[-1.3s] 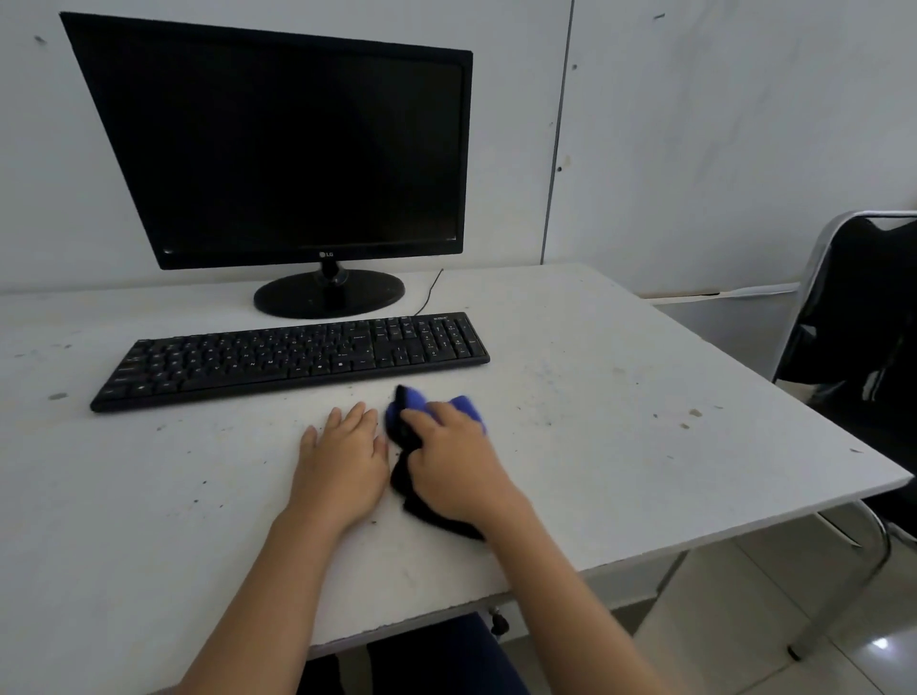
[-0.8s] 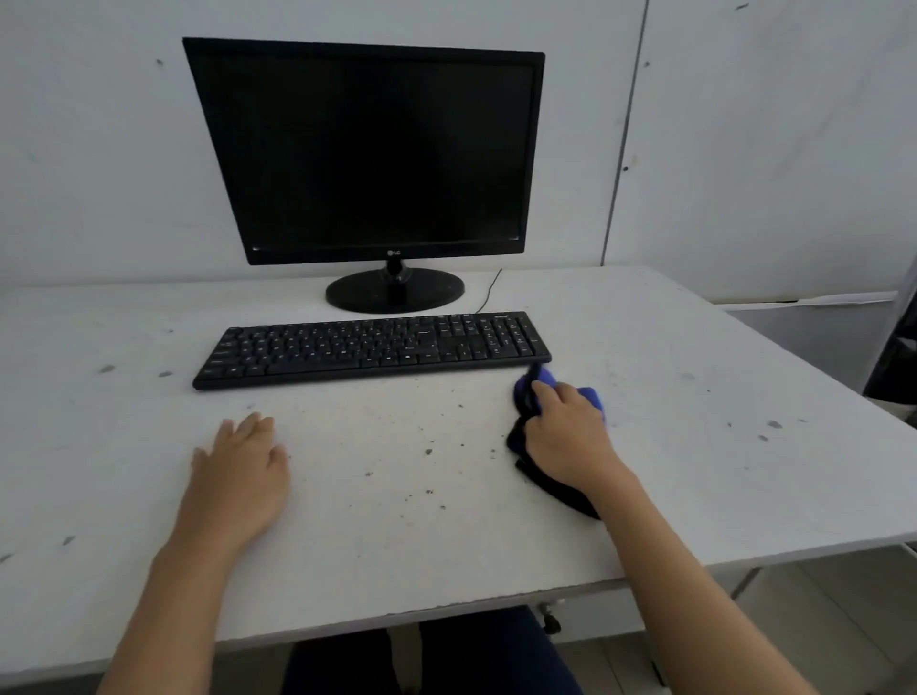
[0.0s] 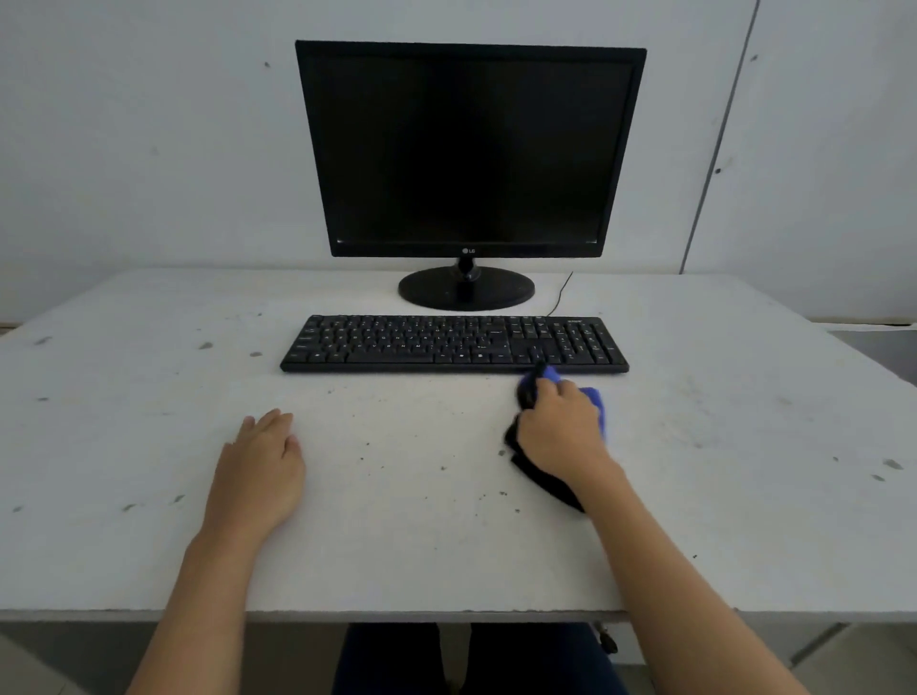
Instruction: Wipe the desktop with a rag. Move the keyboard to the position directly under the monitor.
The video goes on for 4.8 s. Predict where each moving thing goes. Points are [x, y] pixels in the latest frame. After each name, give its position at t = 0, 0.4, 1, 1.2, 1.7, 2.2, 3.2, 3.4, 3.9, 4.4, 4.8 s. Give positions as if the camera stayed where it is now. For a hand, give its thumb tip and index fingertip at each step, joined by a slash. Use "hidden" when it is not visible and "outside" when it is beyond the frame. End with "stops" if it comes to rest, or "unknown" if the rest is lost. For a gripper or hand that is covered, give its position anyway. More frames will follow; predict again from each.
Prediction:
blue and black rag: [556, 434] [353, 473] [694, 423] [787, 431] [530, 452] [515, 410] [777, 388] [764, 388] [776, 389] stops
black keyboard: [454, 342] [454, 342] [454, 342] [454, 342] [454, 342] [454, 342] [454, 342] [454, 342] [454, 342] [454, 339] [457, 320]
left hand: [284, 433]/[285, 407] [276, 454]/[295, 424] [460, 418]/[450, 384] [482, 426]/[471, 394] [481, 416]/[476, 412] [527, 347]/[531, 364] [731, 361]/[698, 329] [724, 383]/[731, 392] [546, 328]/[517, 305] [388, 359]/[299, 336] [396, 342]/[312, 325]
right hand: [537, 411]/[543, 395] [340, 470]/[304, 438] [687, 412]/[656, 378] [778, 421]/[772, 395] [515, 438]/[512, 410] [541, 375]/[531, 327] [830, 370]/[838, 329] [836, 386]/[806, 370] [630, 338]/[630, 325] [548, 355]/[594, 324] [546, 337]/[586, 320]

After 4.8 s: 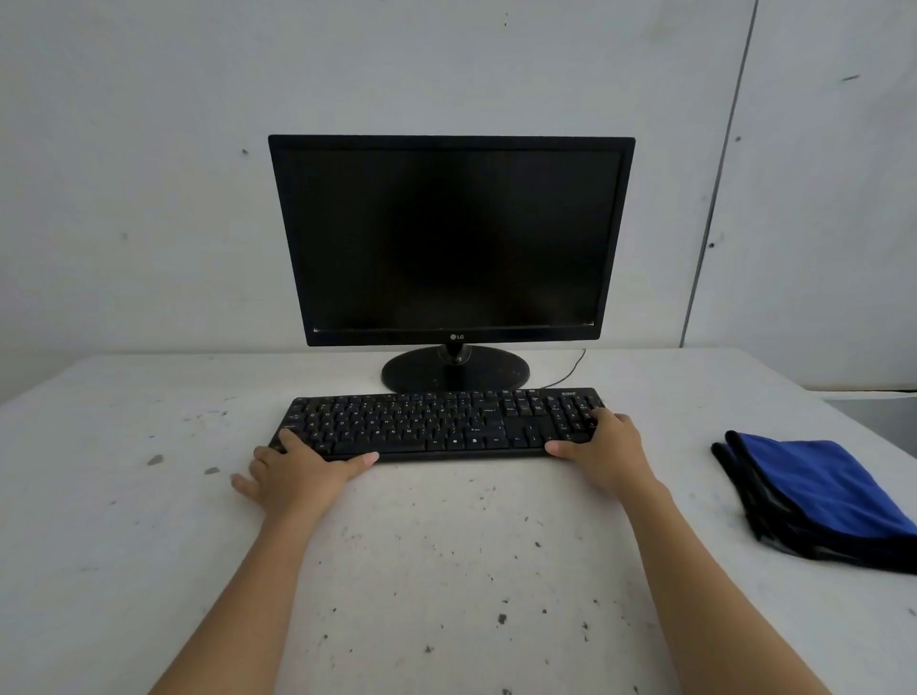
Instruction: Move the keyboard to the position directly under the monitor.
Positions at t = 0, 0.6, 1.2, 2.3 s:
black keyboard: [444, 424] [442, 413] [445, 413] [451, 382]
left hand: [374, 453]/[278, 433] [371, 447]/[279, 434] [370, 447]/[288, 431] [363, 404]/[310, 393]
right hand: [546, 442]/[589, 417] [540, 432]/[582, 407] [543, 437]/[586, 408] [541, 398]/[575, 384]

